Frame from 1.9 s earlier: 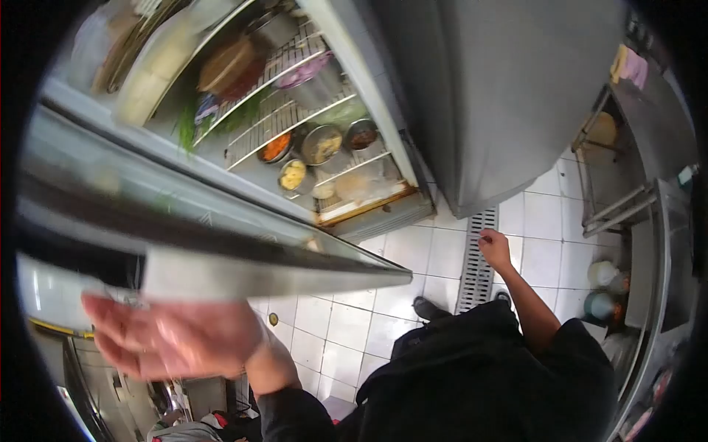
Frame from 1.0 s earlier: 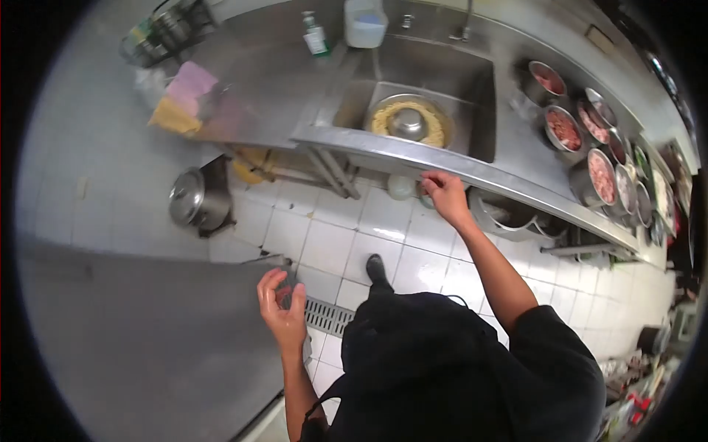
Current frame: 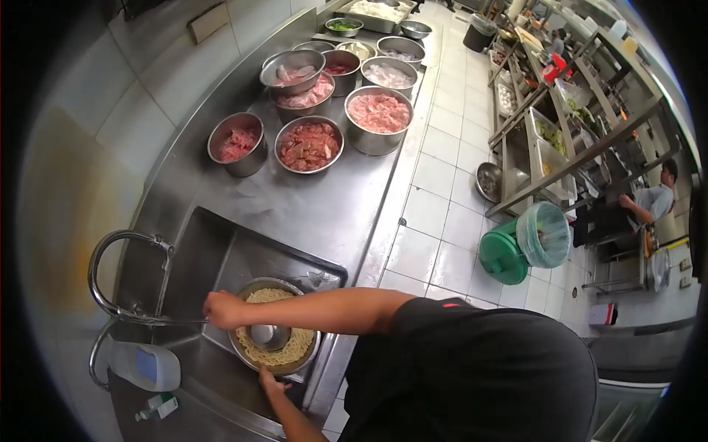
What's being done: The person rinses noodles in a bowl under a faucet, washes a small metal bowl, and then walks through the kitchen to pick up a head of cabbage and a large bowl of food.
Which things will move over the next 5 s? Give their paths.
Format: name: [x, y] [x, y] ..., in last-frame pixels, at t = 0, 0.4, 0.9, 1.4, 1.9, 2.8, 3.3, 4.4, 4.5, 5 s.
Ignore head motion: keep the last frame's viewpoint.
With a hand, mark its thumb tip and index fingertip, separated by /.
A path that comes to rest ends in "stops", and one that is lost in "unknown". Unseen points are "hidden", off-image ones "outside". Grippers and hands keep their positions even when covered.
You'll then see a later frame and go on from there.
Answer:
metal colander of noodles: [275, 327] [275, 320] [266, 313] stops
small shiny metal bowl: [269, 334] [269, 334] [269, 334] [269, 334] [269, 334] [291, 299] [313, 204] stops
left hand: [260, 358]/[265, 366] [258, 345]/[265, 339] [253, 306]/[244, 303] [261, 300]/[253, 296] [257, 296]/[252, 296] [235, 297]/[238, 296] [239, 322]/[235, 318] [279, 414]/[273, 419] stops
right hand: [216, 313]/[211, 312] [237, 322]/[231, 315] [235, 313]/[231, 311] [233, 318]/[230, 316] [240, 308]/[234, 306] [278, 269]/[290, 276] [290, 275]/[278, 263] [268, 314]/[258, 308] [257, 313]/[246, 308] [271, 343]/[255, 345]

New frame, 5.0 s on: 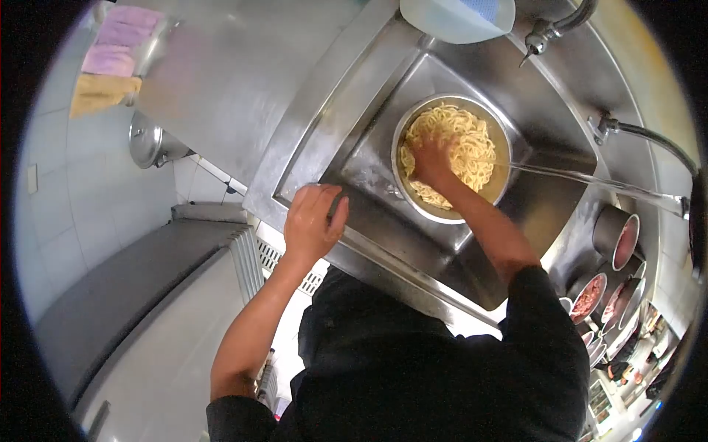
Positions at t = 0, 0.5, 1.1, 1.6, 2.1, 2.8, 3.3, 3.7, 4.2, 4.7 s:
right hand: [419, 164]/[417, 137] [466, 152]/[473, 135] [459, 194]/[457, 172] [473, 141]/[472, 118] [440, 174]/[437, 167] [433, 159]/[440, 129] [467, 173]/[471, 149] [456, 151]/[458, 147] [451, 149]/[445, 139] [432, 158]/[437, 147]

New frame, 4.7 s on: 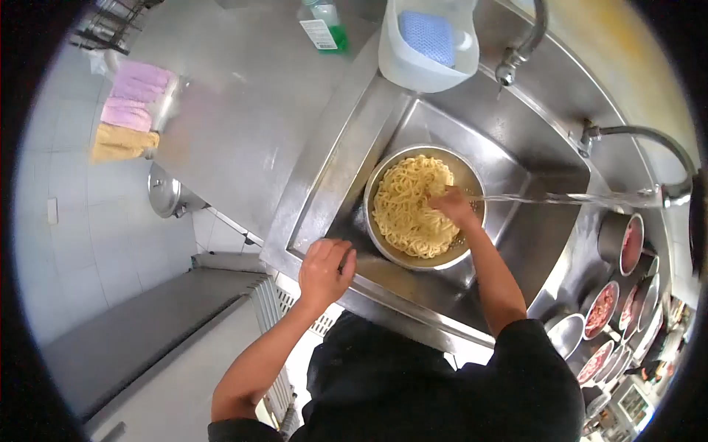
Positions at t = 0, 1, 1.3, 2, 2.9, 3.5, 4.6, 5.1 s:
metal colander of noodles: [424, 207] [424, 207] [424, 207] [448, 208] [376, 239] [222, 142] [222, 71] [222, 71]
small shiny metal bowl: [565, 335] [565, 335] [565, 335] [565, 335] [565, 335] [565, 335] [557, 335] [515, 280]
chrome gooseneck faucet: [653, 135] [653, 135] [640, 126] [651, 133] stops
left hand: [350, 249]/[346, 243] [468, 232]/[464, 235] [507, 190]/[505, 187] [394, 185]/[385, 183] [336, 159]/[342, 143] [176, 154]/[175, 137] [310, 164]/[302, 141] [472, 272]/[466, 265]
right hand: [431, 201]/[436, 190] [509, 202]/[506, 198] [577, 146]/[586, 145] [494, 221]/[496, 221] [508, 283]/[514, 281] [315, 117]/[335, 123] [540, 347]/[538, 347] [523, 305]/[527, 291]

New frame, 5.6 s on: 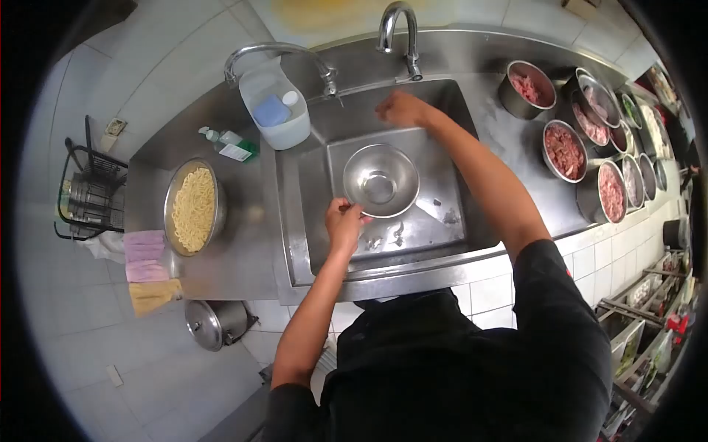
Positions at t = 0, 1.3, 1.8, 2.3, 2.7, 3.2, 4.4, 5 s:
small shiny metal bowl: [381, 180] [425, 153] [461, 165] [384, 159] [392, 165] [390, 178] [468, 161] [390, 159]
left hand: [360, 201]/[355, 199] [386, 159]/[385, 155] [409, 155]/[408, 156] [337, 171]/[341, 175] [369, 200]/[368, 199] [377, 227]/[372, 219] [448, 189]/[446, 188] [382, 172]/[378, 159]
right hand: [385, 109]/[388, 106] [453, 149]/[446, 136] [489, 165]/[481, 133] [414, 154]/[409, 141] [422, 154]/[412, 135] [414, 162]/[403, 142] [501, 172]/[498, 141] [416, 163]/[412, 152]

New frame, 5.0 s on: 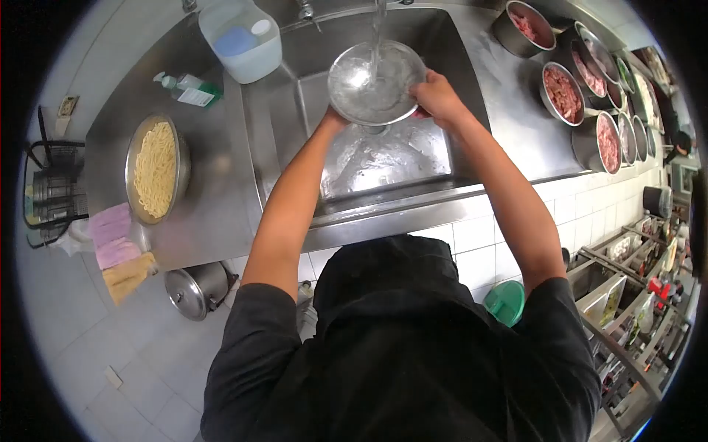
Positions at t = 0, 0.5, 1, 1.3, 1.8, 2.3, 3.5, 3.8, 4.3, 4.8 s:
small shiny metal bowl: [377, 83] [345, 128] [377, 85] [367, 86] [438, 134] [542, 279] [556, 310] [562, 308] [566, 310] [635, 255]
chrome gooseneck faucet: outside outside outside outside outside outside [668, 185] hidden hidden hidden
left hand: [364, 102]/[359, 88] [377, 166]/[381, 152] [353, 129]/[351, 124] [363, 116]/[366, 105] [384, 94]/[385, 91] outside [583, 257]/[581, 252] [605, 240]/[605, 234] [639, 257]/[641, 252] [641, 206]/[641, 197]
right hand: [409, 87]/[403, 76] [377, 133]/[354, 103] [407, 98]/[404, 89] [402, 88]/[402, 62] [472, 155]/[481, 108] [541, 318]/[551, 309] [550, 322]/[550, 317] [562, 319]/[561, 315] [568, 313]/[567, 309] [637, 263]/[635, 261]

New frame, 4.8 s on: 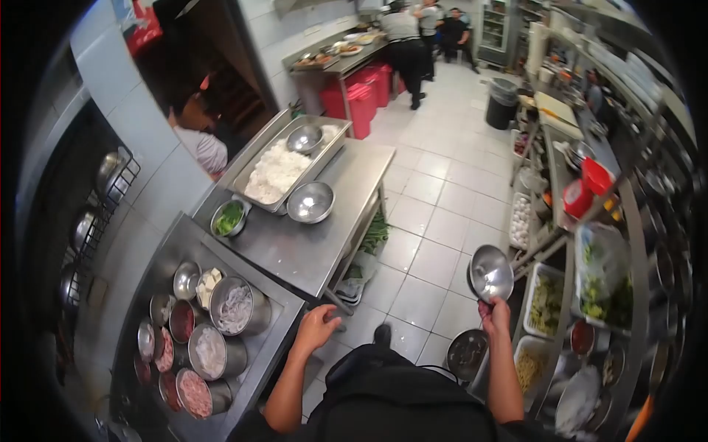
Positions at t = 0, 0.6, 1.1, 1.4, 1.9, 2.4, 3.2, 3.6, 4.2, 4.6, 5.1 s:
small shiny metal bowl: [490, 274] [518, 220] [547, 150] [582, 147] [581, 149] [581, 149] [581, 149] [581, 149] [581, 149] [581, 149] hidden
nested steel bowls: hidden hidden [596, 128] [596, 128] [596, 128] [596, 128] [598, 139] [610, 162] [585, 114] [524, 91] [510, 114]
left hand: [341, 317]/[335, 304] [434, 177]/[431, 170] [430, 159]/[424, 156] [437, 139]/[433, 137] [474, 115]/[472, 114] [413, 157]/[412, 159] [471, 96]/[468, 97] [465, 105]/[460, 106] [509, 80]/[510, 81] [522, 82]/[522, 86] [513, 117]/[520, 115]
right hand: [492, 293]/[490, 291] [515, 228]/[512, 227] [546, 151]/[549, 155] [572, 141]/[574, 145] [557, 129]/[557, 132] [568, 111]/[568, 112] [599, 139]/[598, 143] [612, 162]/[611, 166] [587, 113]/[587, 116] [530, 96]/[531, 100] [510, 117]/[511, 121]

